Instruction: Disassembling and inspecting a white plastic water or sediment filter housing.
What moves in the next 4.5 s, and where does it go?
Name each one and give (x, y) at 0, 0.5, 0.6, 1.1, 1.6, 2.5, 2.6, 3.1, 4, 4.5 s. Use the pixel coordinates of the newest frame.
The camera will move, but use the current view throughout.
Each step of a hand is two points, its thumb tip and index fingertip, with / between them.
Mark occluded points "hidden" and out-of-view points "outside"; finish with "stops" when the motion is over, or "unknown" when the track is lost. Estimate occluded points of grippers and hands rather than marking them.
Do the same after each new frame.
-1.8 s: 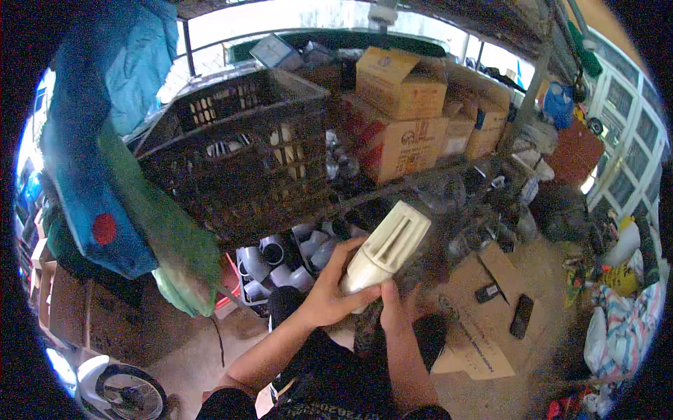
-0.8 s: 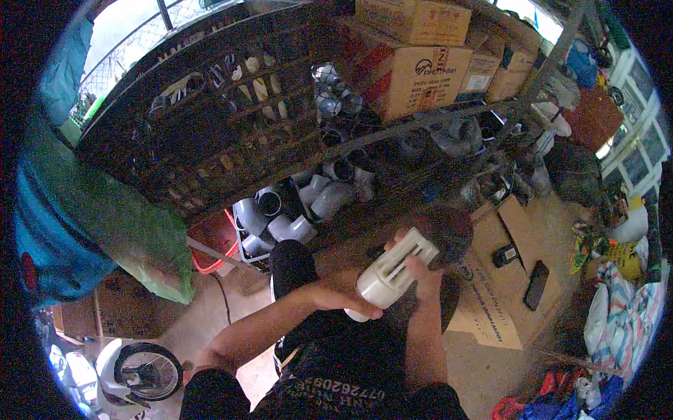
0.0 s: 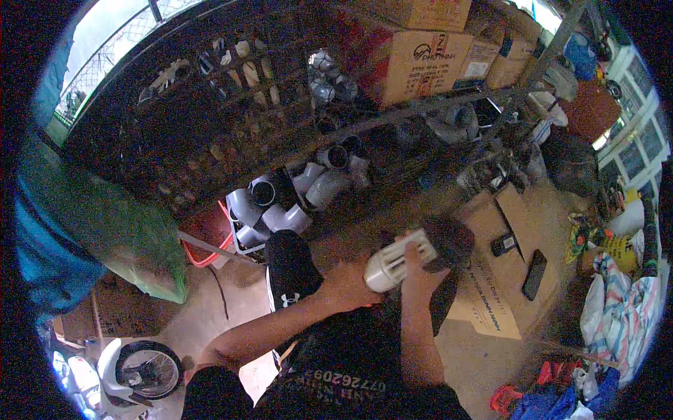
cream slotted plastic strainer cage: (408, 254) (414, 280) (401, 264) (417, 253) (417, 253) stops
cream plastic valve housing with flap: (379, 275) (379, 319) (368, 307) (373, 275) (373, 272) stops
dark patterned cleaning rag: (446, 241) (443, 250) (433, 242) (399, 298) (398, 296) (395, 298) stops
left hand: (379, 298)/(374, 259) (369, 320)/(404, 323) (365, 310)/(390, 314) (357, 286)/(360, 265) (368, 292)/(357, 252) (369, 294)/(358, 260) (355, 274)/(353, 264) (340, 276)/(364, 281) (368, 294)/(353, 249) (368, 295)/(350, 253)
right hand: (407, 247)/(434, 239) (432, 281)/(409, 258) (416, 254)/(400, 243) (429, 243)/(427, 239) (430, 244)/(427, 240) (431, 241)/(427, 238) (428, 244)/(425, 241) stops

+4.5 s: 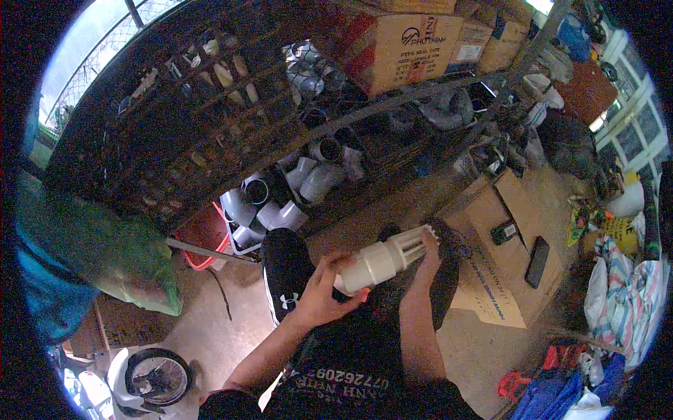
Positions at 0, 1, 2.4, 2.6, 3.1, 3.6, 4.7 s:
cream slotted plastic strainer cage: (410, 246) (405, 247) (394, 247) (393, 242) (387, 239) (384, 243) (376, 247)
cream plastic valve housing with flap: (366, 269) (360, 270) (348, 272) (344, 267) (340, 266) (337, 270) (330, 272)
dark patterned cleaning rag: (392, 291) (389, 291) (382, 288) (379, 286) (374, 284) stops
left hand: (366, 293)/(344, 251) (333, 267)/(328, 248) (332, 275)/(344, 262) (336, 274)/(340, 252) (339, 284)/(325, 250) (305, 265)/(321, 257) (311, 272)/(325, 271)
right hand: (428, 232)/(419, 231) (422, 235)/(415, 232) (404, 235)/(420, 231) (400, 232)/(430, 239) (403, 222)/(411, 224) (397, 229)/(401, 228) (397, 232)/(394, 230)

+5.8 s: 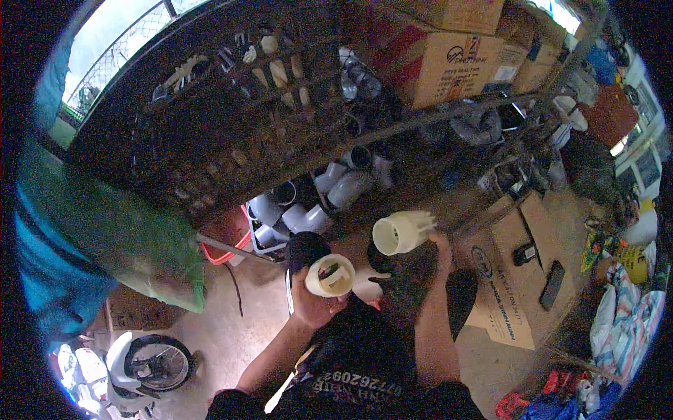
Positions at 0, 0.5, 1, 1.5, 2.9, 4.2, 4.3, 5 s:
cream slotted plastic strainer cage: (406, 231) (377, 109) (380, 101) stops
cream plastic valve housing with flap: (330, 276) (329, 288) (331, 275) (338, 278) (360, 327) (360, 307) (360, 304) (352, 284)
dark patterned cleaning rag: (405, 278) (414, 115) (467, 182) (361, 287) (376, 273) (379, 280) (381, 278) (375, 272)
left hand: (302, 267)/(335, 264) (301, 279)/(333, 275) (299, 264)/(335, 257) (321, 263)/(353, 260) (341, 276)/(375, 285) (364, 300)/(360, 271) (363, 297)/(358, 266) (359, 283)/(356, 249)
right hand: (436, 235)/(425, 230) (380, 118)/(410, 109) (442, 176)/(465, 169) (380, 293)/(372, 275) (386, 282)/(393, 257) (369, 297)/(375, 270) (370, 294)/(376, 269) (363, 287)/(372, 262)

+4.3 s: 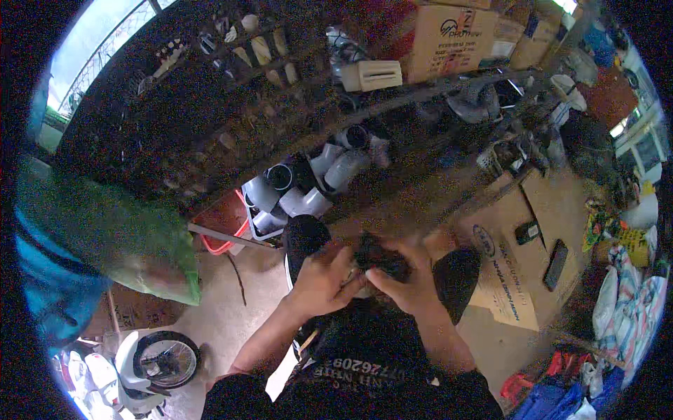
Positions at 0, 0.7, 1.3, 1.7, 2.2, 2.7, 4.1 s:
cream plastic valve housing with flap: (361, 287) (351, 266) (351, 262) (355, 259) (355, 260) (352, 274) (337, 245)
dark patterned cleaning rag: (382, 259) (375, 253) (382, 249) (385, 250) (393, 263) (388, 280) (366, 250)
left hand: (364, 279)/(358, 246) (360, 265)/(355, 229) (365, 268)/(361, 236) (365, 263)/(363, 234) (366, 271)/(360, 237) (363, 288)/(362, 254) (308, 212)/(320, 204)
right hand: (370, 276)/(377, 250) (363, 269)/(372, 242) (379, 238)/(382, 225) (372, 250)/(380, 226) (405, 236)/(383, 231) (373, 265)/(372, 253) (368, 265)/(369, 244)

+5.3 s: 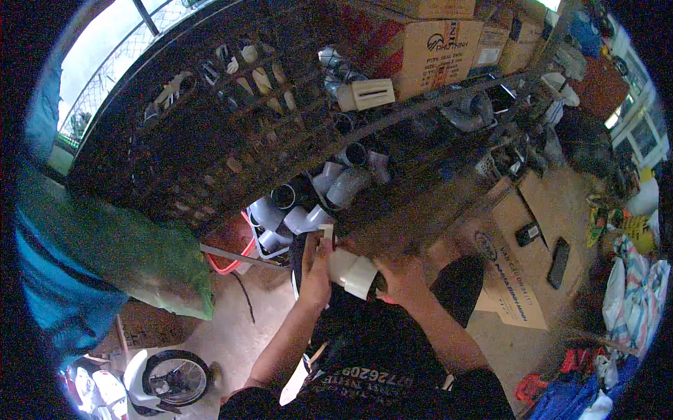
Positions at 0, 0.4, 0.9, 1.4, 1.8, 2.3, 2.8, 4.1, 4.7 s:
cream plastic valve housing with flap: (352, 273) (360, 267) (337, 244) (359, 254) (357, 245) (367, 252) (362, 263) (373, 274) (371, 261)
dark patterned cleaning rag: (381, 285) (374, 299) (375, 270) (366, 287) (365, 279) (369, 293) (348, 300) (380, 309) (399, 288)
left hand: (326, 243)/(329, 234) (336, 246)/(325, 232) (297, 227)/(306, 221) (326, 240)/(310, 227) (333, 238)/(316, 224) (346, 246)/(342, 226) (319, 237)/(327, 224) (340, 254)/(325, 231) (354, 275)/(333, 241)
right hand: (375, 280)/(374, 255) (363, 274)/(363, 256) (380, 289)/(389, 248) (354, 288)/(372, 249) (371, 261)/(383, 245) (385, 278)/(394, 253) (370, 298)/(379, 270) (378, 303)/(388, 292) (379, 271)/(387, 259)

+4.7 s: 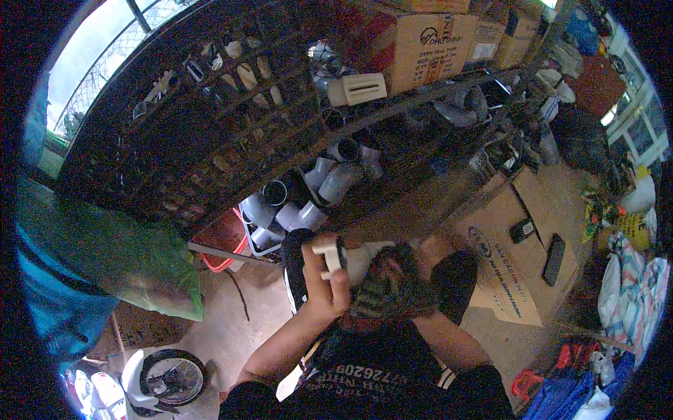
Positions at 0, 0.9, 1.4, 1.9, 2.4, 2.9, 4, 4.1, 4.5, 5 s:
cream plastic valve housing with flap: (361, 260) (380, 256) (375, 272) (371, 263) (380, 277) (372, 273) (374, 269) (370, 264) (341, 240) (348, 235)
dark patterned cleaning rag: (391, 286) (387, 294) (379, 308) (376, 300) (384, 313) (395, 295) (382, 302) (376, 302) (439, 218) (423, 243)
left hand: (343, 275)/(321, 240) (364, 287)/(346, 248) (340, 265)/(329, 233) (338, 253)/(333, 227) (365, 300)/(347, 265) (343, 234)/(349, 231) (335, 238)/(331, 221) (336, 245)/(330, 225) (296, 223)/(320, 219) (312, 222)/(348, 222)
right hand: (370, 269)/(378, 256) (390, 272)/(401, 252) (368, 303)/(369, 273) (371, 295)/(385, 260) (390, 290)/(392, 270) (386, 302)/(388, 281) (380, 307)/(383, 286) (372, 298)/(381, 274) (461, 225)/(449, 210) (410, 248)/(432, 217)

